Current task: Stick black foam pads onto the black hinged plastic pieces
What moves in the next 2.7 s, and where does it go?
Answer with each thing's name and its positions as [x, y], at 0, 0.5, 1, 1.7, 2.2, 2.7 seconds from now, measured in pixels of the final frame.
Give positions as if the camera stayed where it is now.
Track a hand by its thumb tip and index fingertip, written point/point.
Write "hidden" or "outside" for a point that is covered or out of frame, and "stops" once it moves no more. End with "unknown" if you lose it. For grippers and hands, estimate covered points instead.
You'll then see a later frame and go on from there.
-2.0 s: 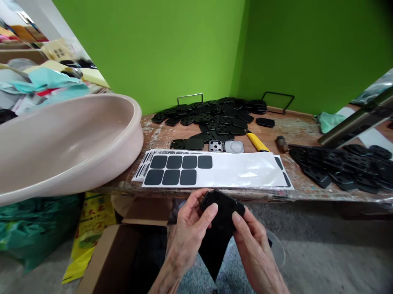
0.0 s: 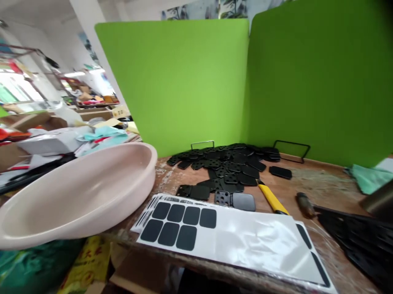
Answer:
black hinged plastic piece: hidden hidden [200, 196] [200, 266] [195, 290] outside
left hand: [198, 250]/[202, 243] [189, 161]/[186, 158] [190, 196]/[204, 202] [198, 265]/[203, 239] [193, 285]/[207, 278] outside

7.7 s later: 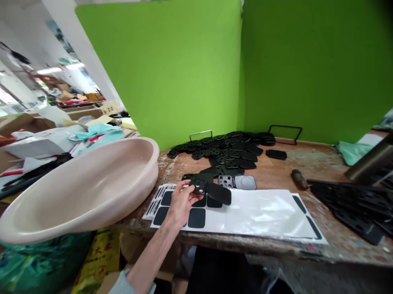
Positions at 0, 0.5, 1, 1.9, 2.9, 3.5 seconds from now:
black hinged plastic piece: [211, 191] [217, 184] stops
black hinged plastic piece: hidden hidden hidden [215, 261] [227, 293] [222, 292]
left hand: [196, 185]/[192, 183] [194, 157]/[196, 160] [206, 156]/[203, 153] [212, 255]/[215, 229] [203, 293]/outside [203, 292]/[213, 287]

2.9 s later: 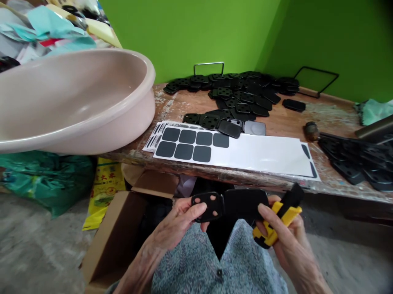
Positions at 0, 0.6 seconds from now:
yellow utility knife: [278, 217] [265, 218]
right hand: [260, 208]/[263, 203] [253, 204]/[256, 203]

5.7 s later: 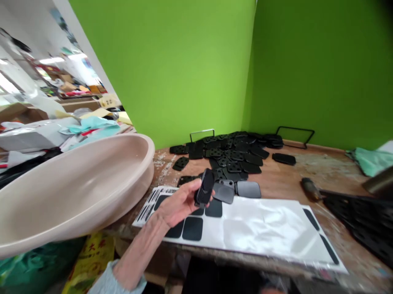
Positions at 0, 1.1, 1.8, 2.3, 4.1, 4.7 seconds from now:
black hinged plastic piece: [205, 188] outside outside outside outside outside
left hand: [201, 178]/[209, 182] outside/[217, 292] outside outside outside outside/[196, 284]
right hand: [241, 253]/[232, 240] outside outside outside outside outside

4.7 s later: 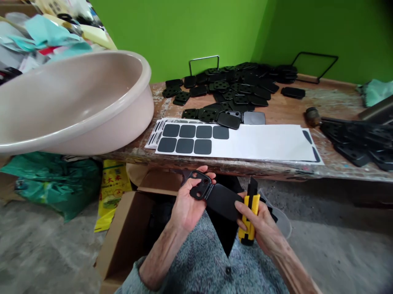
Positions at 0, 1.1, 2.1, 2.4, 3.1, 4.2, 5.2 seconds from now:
yellow utility knife: [249, 212] hidden [220, 162] [233, 199] [269, 209] [262, 211] [255, 214]
black hinged plastic piece: [215, 194] hidden [260, 109] stops
black hinged plastic piece: [181, 98] [181, 98] [209, 146] [216, 175] [231, 197] [228, 193] [222, 192]
left hand: [201, 176]/[206, 168] [188, 118]/[190, 120] [208, 133]/[209, 128] [211, 168]/[216, 164] [216, 192]/[224, 191] unknown

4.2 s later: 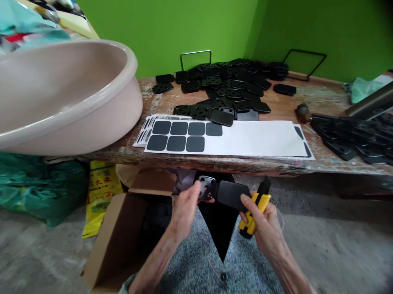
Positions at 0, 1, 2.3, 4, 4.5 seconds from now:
yellow utility knife: [255, 209] [248, 212] [235, 214] hidden hidden
black hinged plastic piece: [221, 192] [212, 194] [215, 199] hidden hidden
right hand: [242, 197]/[245, 202] [237, 200]/[237, 205] [223, 205]/[227, 217] unknown

